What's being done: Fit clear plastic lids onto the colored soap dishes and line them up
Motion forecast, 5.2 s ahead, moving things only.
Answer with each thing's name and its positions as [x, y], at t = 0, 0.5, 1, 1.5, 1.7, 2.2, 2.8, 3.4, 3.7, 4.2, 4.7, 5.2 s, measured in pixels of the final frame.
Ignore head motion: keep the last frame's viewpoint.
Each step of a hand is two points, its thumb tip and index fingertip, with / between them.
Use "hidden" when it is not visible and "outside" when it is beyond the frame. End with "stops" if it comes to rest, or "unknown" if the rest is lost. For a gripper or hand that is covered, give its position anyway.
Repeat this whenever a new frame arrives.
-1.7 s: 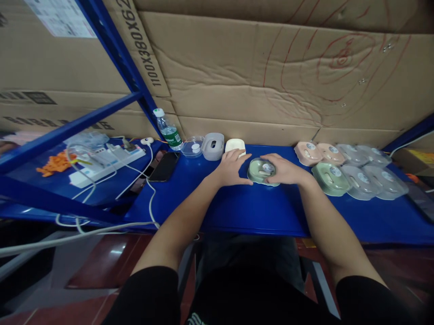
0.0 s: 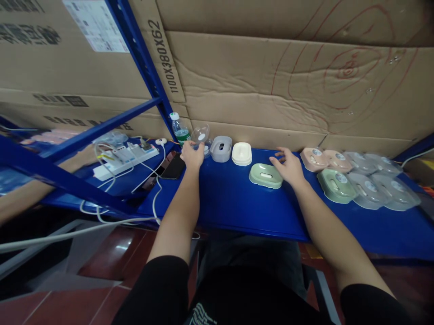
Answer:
green soap dish: [266, 176] [266, 176] [266, 176] [266, 176] [264, 174] [258, 170] [258, 169] [263, 158] [270, 158] [222, 137] [221, 143] [222, 142]
clear plastic lid: [200, 136] [201, 143] stops
white soap dish tray: hidden hidden hidden hidden hidden hidden [263, 183] [258, 178] [258, 178] [258, 178] [257, 178] [258, 172]
left hand: [201, 144]/[196, 144] [199, 148]/[197, 149] [198, 148]/[200, 151] [199, 143]/[197, 146] [210, 141]/[207, 139] [258, 183]/[257, 158] [252, 183]/[255, 154] [254, 167]/[249, 154] [259, 175]/[259, 160] [222, 145]/[214, 141] [225, 149]/[215, 145] [226, 151]/[213, 142]
right hand: [271, 158]/[275, 149] [270, 160]/[274, 150] [270, 160]/[275, 147] [266, 166]/[270, 151] [262, 187]/[261, 164] [256, 185]/[255, 161] [257, 181]/[256, 159] [278, 150]/[275, 149] [284, 146]/[281, 151] [267, 167]/[267, 163] [268, 173]/[268, 174] [270, 168]/[271, 169]

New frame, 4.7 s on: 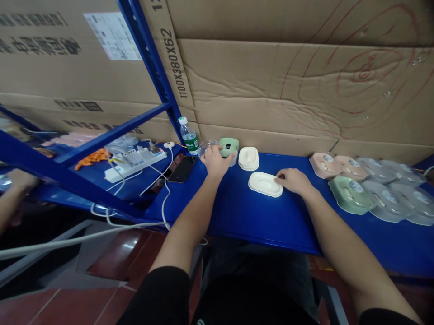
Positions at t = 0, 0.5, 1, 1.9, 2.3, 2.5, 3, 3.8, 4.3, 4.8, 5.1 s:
white soap dish tray: [265, 184] [266, 178] [269, 166] [251, 154] stops
pink soap dish: [325, 166] [325, 166] [325, 166] [325, 166] [325, 166] [325, 166] [325, 166] [272, 168] [275, 172] stops
clear plastic lid: [327, 162] [327, 162] [327, 162] [327, 162] [327, 162] [327, 162] [327, 162] [271, 164] [277, 161] [273, 160] [213, 126]
left hand: [232, 153]/[222, 149] [233, 155]/[220, 147] [237, 154]/[228, 143] [246, 163]/[247, 158] [245, 165]/[242, 159] [248, 168]/[241, 160] [251, 170]/[242, 159] [251, 165]/[246, 156] [259, 169]/[258, 152] [258, 169]/[254, 167] [217, 142]/[210, 140]
right hand: [277, 179]/[276, 180] [279, 174]/[279, 175] [282, 168]/[283, 170] [258, 175]/[258, 157] [256, 179]/[255, 162] [256, 180]/[256, 163] [259, 177]/[260, 162] [268, 175]/[272, 160] [288, 157]/[287, 153] unknown

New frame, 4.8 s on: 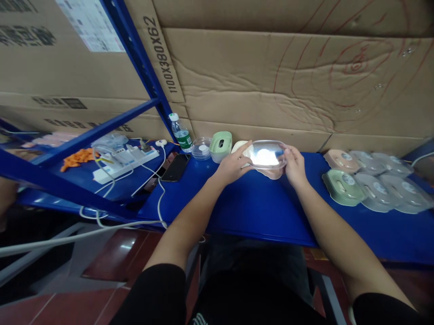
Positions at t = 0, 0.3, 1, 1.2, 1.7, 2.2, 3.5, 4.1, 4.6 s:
clear plastic lid: [266, 155] [204, 122] [200, 147] stops
left hand: [252, 165]/[249, 163] [209, 139]/[203, 137] [207, 149]/[197, 145] [208, 150]/[194, 145] [210, 150]/[190, 143] [208, 148]/[192, 143] [211, 153]/[190, 142] [212, 154]/[187, 142] [203, 149]/[184, 139]

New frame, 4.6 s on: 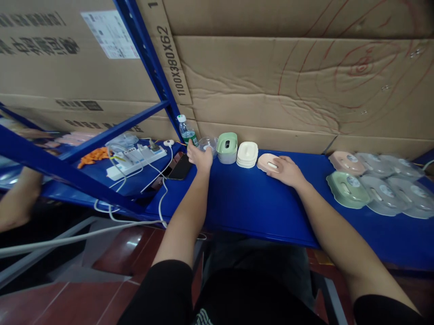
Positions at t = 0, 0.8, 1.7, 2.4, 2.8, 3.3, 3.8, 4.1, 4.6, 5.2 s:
pink soap dish: [271, 165] [264, 165] [265, 166] [265, 167] [268, 164] [270, 161] [272, 159] [272, 158] [272, 158] [277, 152]
left hand: [208, 149]/[191, 139] [261, 176]/[256, 149] [262, 178]/[259, 151] [262, 179]/[259, 152] [263, 179]/[257, 150] [265, 180]/[256, 149] [264, 178]/[255, 149] [264, 178]/[256, 149] [264, 178]/[255, 149] [264, 181]/[258, 152]
right hand: [267, 173]/[270, 163] [264, 178]/[265, 159] [264, 177]/[266, 160] [265, 177]/[266, 160] [268, 173]/[270, 157] [272, 168]/[274, 155] [273, 166]/[275, 154] [273, 166]/[275, 154] [273, 166]/[275, 155] [280, 160]/[281, 151]

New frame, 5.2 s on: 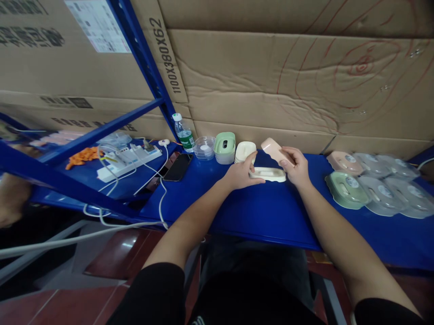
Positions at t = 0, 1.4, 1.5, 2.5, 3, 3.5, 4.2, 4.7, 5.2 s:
pink soap dish: [277, 153] [271, 161] [271, 157] [225, 130] [219, 129] [222, 134] [224, 140] stops
white soap dish tray: [268, 174] [263, 188] stops
left hand: [263, 183]/[257, 152] [252, 170]/[256, 159] [253, 169]/[255, 158] [224, 148]/[216, 140] [219, 135]/[213, 142] [215, 135]/[204, 131] [224, 142]/[213, 140] [223, 143]/[214, 145] [222, 143]/[213, 144]
right hand: [279, 161]/[281, 151] [275, 170]/[282, 148] [281, 169]/[286, 146] [270, 165]/[275, 148] [269, 166]/[274, 149] [269, 167]/[273, 150] [269, 166]/[274, 150] [268, 167]/[271, 152] [265, 170]/[265, 161]

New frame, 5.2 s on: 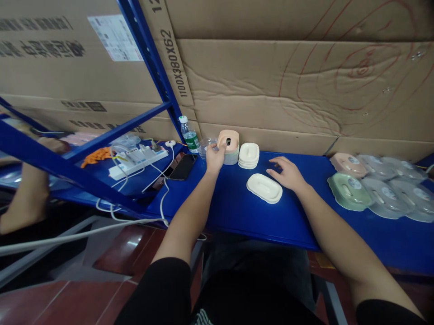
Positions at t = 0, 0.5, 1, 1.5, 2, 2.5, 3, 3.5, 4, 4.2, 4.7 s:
white soap dish tray: [264, 188] [265, 186] [267, 181] [269, 166] [254, 149] [249, 152] stops
green soap dish: [350, 191] [350, 191] [350, 191] [350, 191] [350, 191] [350, 191] [350, 191] [297, 173] [277, 169] [277, 170] [276, 174]
clear plastic lid: [352, 187] [352, 187] [352, 187] [352, 187] [352, 187] [352, 187] [352, 187] [297, 169] [278, 166] [277, 165] [272, 165]
left hand: [225, 143]/[217, 145] [246, 156]/[244, 154] [256, 170]/[255, 166] [266, 184]/[267, 172] [252, 163]/[252, 158] [243, 159]/[244, 154] [248, 162]/[247, 154] [253, 167]/[253, 157] [255, 169]/[256, 159] [256, 169]/[257, 158] [265, 176]/[267, 168]
right hand: [267, 170]/[267, 162] [261, 182]/[265, 178] [270, 175]/[272, 177] [277, 163]/[278, 167] [264, 170]/[263, 158] [261, 177]/[257, 166] [292, 160]/[303, 153] [276, 169]/[285, 151] [277, 179]/[280, 158] [276, 172]/[279, 155] [285, 155]/[286, 160]

